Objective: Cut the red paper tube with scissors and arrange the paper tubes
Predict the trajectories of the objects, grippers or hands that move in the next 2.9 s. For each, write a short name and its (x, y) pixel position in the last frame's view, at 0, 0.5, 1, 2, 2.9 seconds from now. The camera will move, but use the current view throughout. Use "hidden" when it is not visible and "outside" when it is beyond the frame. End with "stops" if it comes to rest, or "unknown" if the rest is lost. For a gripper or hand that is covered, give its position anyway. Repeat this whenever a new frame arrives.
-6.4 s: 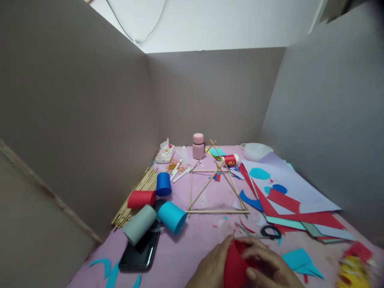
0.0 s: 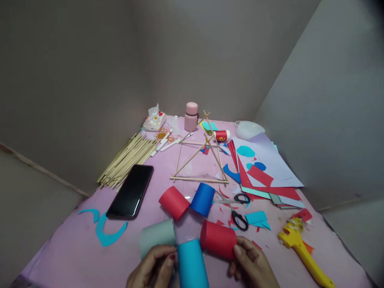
gray-green paper tube: hidden (158, 240) (158, 239) (160, 238) (166, 235)

